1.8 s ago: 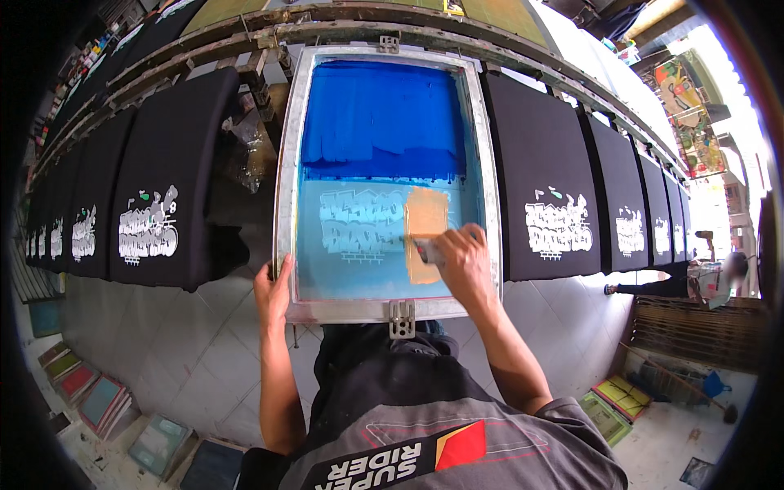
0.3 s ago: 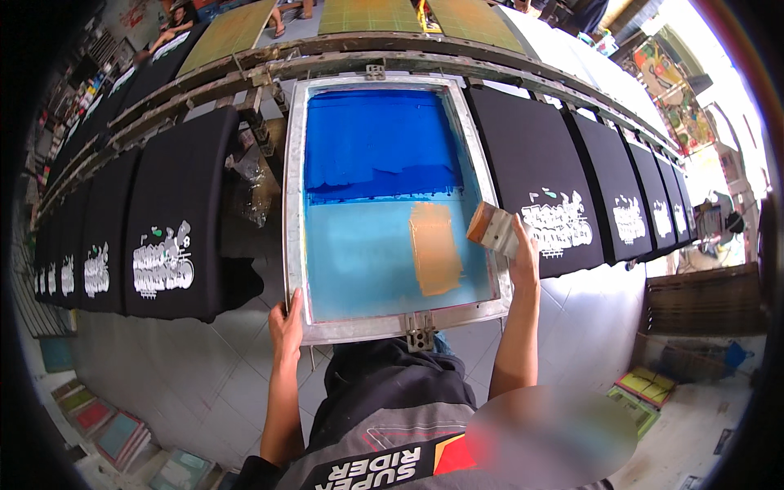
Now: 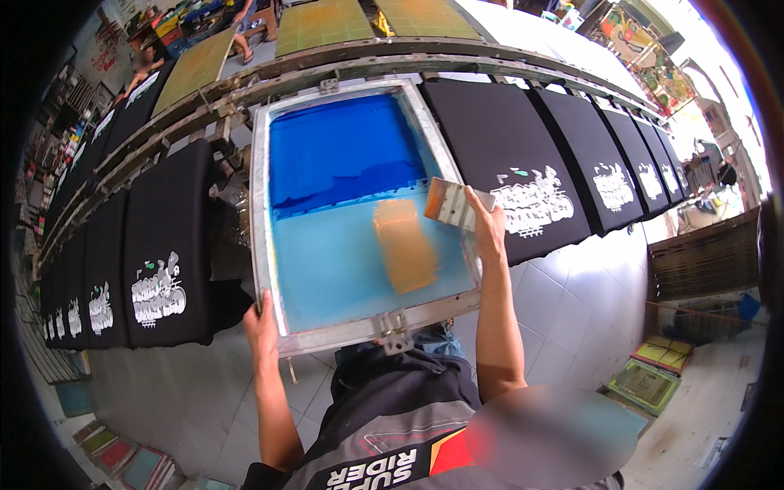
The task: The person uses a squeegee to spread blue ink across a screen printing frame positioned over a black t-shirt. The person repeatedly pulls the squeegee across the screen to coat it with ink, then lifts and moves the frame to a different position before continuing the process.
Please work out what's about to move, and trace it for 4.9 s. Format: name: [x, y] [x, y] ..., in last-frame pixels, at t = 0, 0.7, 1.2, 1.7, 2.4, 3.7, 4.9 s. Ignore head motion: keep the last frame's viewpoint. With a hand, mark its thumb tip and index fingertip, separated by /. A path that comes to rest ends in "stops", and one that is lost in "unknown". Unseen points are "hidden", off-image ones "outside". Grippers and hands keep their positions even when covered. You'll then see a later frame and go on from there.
blue screen printing frame: [358, 206] [520, 205] [528, 174] [524, 177] [515, 180] [519, 181] [572, 188]
small squeegee: [457, 205] [583, 222] [586, 185] [587, 185] [554, 207] [555, 209] [614, 198]
left hand: [266, 290]/[273, 298] [434, 281]/[428, 292] [475, 245]/[467, 259] [475, 248]/[466, 262] [476, 245]/[464, 255] [479, 243]/[467, 252] [539, 253]/[527, 273]
right hand: [470, 190]/[466, 193] [599, 214]/[587, 217] [603, 177]/[593, 181] [602, 180]/[594, 179] [561, 209]/[559, 203] [561, 213]/[560, 206] [629, 194]/[619, 189]

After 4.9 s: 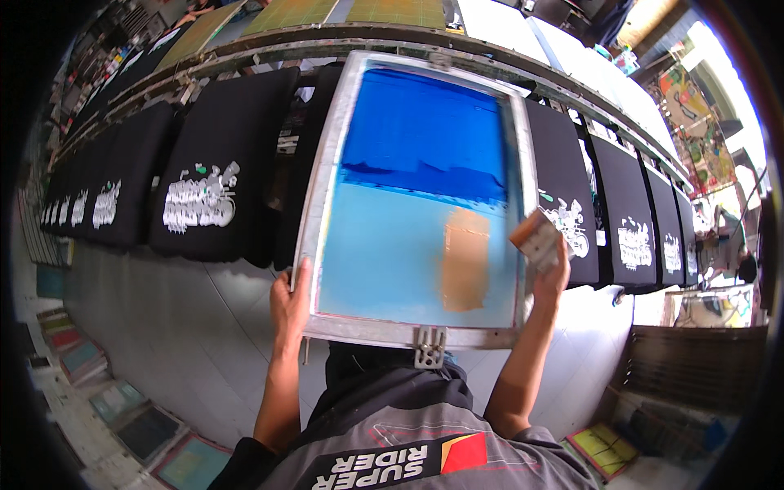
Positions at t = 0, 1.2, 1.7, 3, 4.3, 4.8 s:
blue screen printing frame: [424, 197] [548, 201] [552, 198] [540, 204] [552, 203] [558, 204]
small squeegee: [537, 239] [611, 234] [608, 230] [577, 265] [602, 236] [608, 220]
left hand: [305, 260]/[306, 281] [477, 259]/[465, 268] [478, 251]/[469, 261] [478, 249]/[467, 258] [473, 264]/[459, 271] [482, 244]/[472, 256]
right hand: [562, 239]/[554, 230] [628, 233]/[621, 226] [627, 226]/[615, 225] [582, 275]/[581, 263] [616, 228]/[609, 234] [624, 217]/[612, 220]

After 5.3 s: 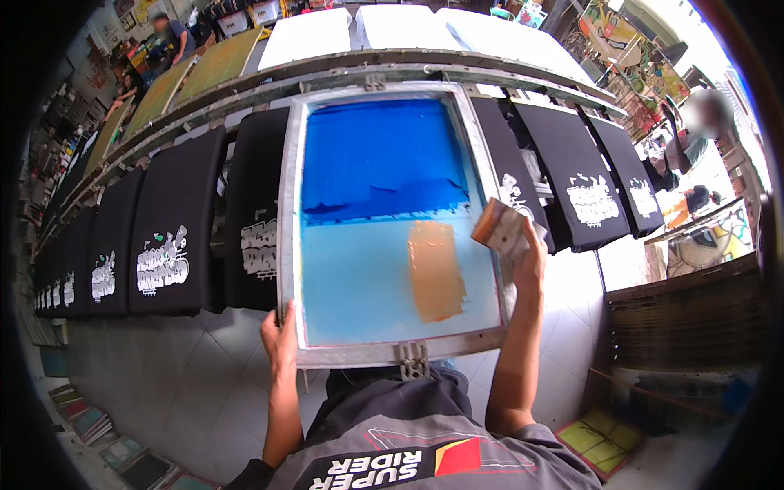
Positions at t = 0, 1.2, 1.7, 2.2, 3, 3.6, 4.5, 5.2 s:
blue screen printing frame: [390, 220] [471, 181] [469, 182] [466, 186] [468, 188] [467, 188] [469, 186] [485, 185]
small squeegee: [503, 229] [558, 190] [548, 194] [535, 211] [509, 219] [515, 235] [508, 195] [555, 187]
left hand: [291, 301]/[295, 312] [417, 254]/[410, 264] [410, 256]/[402, 267] [405, 253]/[400, 262] stops
right hand: [528, 222]/[517, 218] [576, 182]/[565, 180] [568, 188]/[557, 187] [539, 219]/[541, 207] [517, 218]/[515, 216] [517, 243]/[518, 236] [517, 199]/[513, 190] [569, 176]/[558, 184]

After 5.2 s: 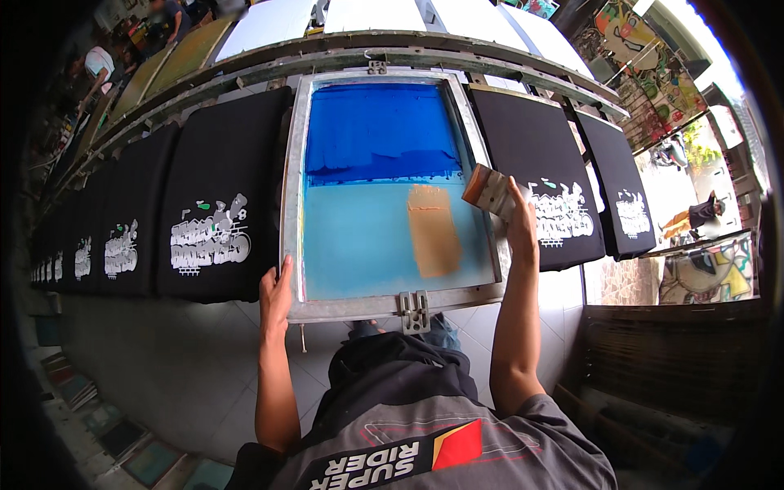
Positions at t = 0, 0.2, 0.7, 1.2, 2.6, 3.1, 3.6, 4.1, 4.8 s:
blue screen printing frame: [387, 190] [401, 194] [539, 214] [561, 189] [541, 190] [543, 189] [547, 191] [546, 188] [556, 191]
small squeegee: [492, 194] [501, 207] [604, 240] [614, 206] [590, 212] [575, 227] [581, 242] [579, 242] [601, 212]
left hand: [289, 262]/[294, 272] [295, 272]/[299, 284] [448, 283]/[443, 296] [495, 252]/[485, 265] [494, 247]/[483, 255] [495, 247]/[486, 258] [499, 245]/[488, 256] [497, 246]/[487, 255] [494, 256]/[482, 267]
right hand: [512, 181]/[500, 190] [522, 197]/[514, 202] [623, 236]/[610, 236] [629, 204]/[617, 202] [594, 218]/[595, 206] [580, 227]/[581, 227] [584, 246]/[583, 239] [586, 245]/[583, 239] [612, 205]/[605, 210]

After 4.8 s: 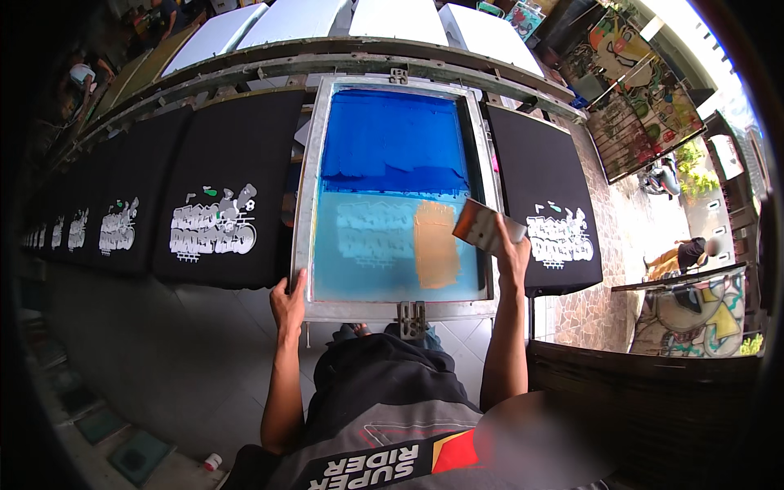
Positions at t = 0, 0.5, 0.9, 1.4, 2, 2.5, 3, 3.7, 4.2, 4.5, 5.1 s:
blue screen printing frame: [397, 196] [404, 197] [519, 234] [555, 237] [557, 212] [531, 215] [541, 215] [548, 216] [546, 217] [548, 218] [553, 215]
small squeegee: [484, 228] [513, 218] [598, 270] [611, 265] [606, 238] [601, 240] [606, 241] [581, 261] [579, 248] [581, 265] [605, 233]
left hand: [303, 270]/[302, 282] [311, 262]/[306, 281] [435, 297]/[424, 305] [497, 293]/[487, 304] [506, 268]/[493, 284] [485, 269]/[476, 276] [492, 267]/[483, 274] [501, 268]/[490, 276] [498, 269]/[489, 278] [502, 268]/[491, 277] [505, 266]/[493, 275]
right hand: [498, 217]/[496, 225] [537, 212]/[522, 210] [620, 273]/[607, 266] [626, 265]/[616, 261] [620, 239]/[610, 235] [615, 236]/[602, 240] [607, 245]/[604, 240] [582, 268]/[584, 260] [583, 254]/[582, 247] [586, 265]/[586, 260] [609, 231]/[605, 232]

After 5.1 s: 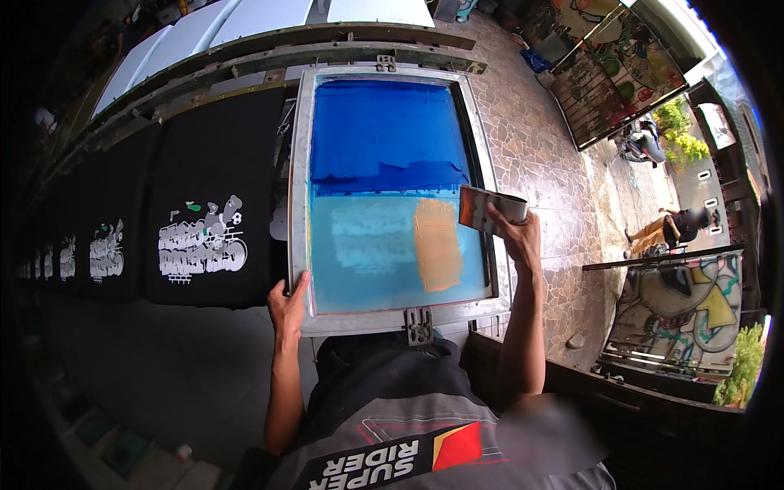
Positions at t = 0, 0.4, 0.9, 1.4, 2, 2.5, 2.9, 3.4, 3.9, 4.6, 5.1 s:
blue screen printing frame: [394, 195] [398, 196] [554, 205] [599, 202] [595, 93] [581, 44] [565, 11] outside outside outside outside
small squeegee: [488, 211] [497, 196] [623, 245] [647, 245] [650, 135] [630, 78] [607, 45] [574, 15] outside outside outside
left hand: [306, 272]/[304, 280] [297, 252]/[297, 270] [481, 244]/[471, 255] [556, 211]/[539, 215] [561, 107]/[537, 108] [544, 46]/[533, 60] [542, 10]/[531, 18] outside/[509, 2] outside outside outside
right hand: [490, 207]/[493, 209] [520, 188]/[506, 203] [641, 256]/[635, 246] [663, 253]/[659, 245] [663, 142]/[652, 138] [634, 76]/[625, 76] [608, 44]/[601, 45] [581, 12]/[574, 13] outside outside outside

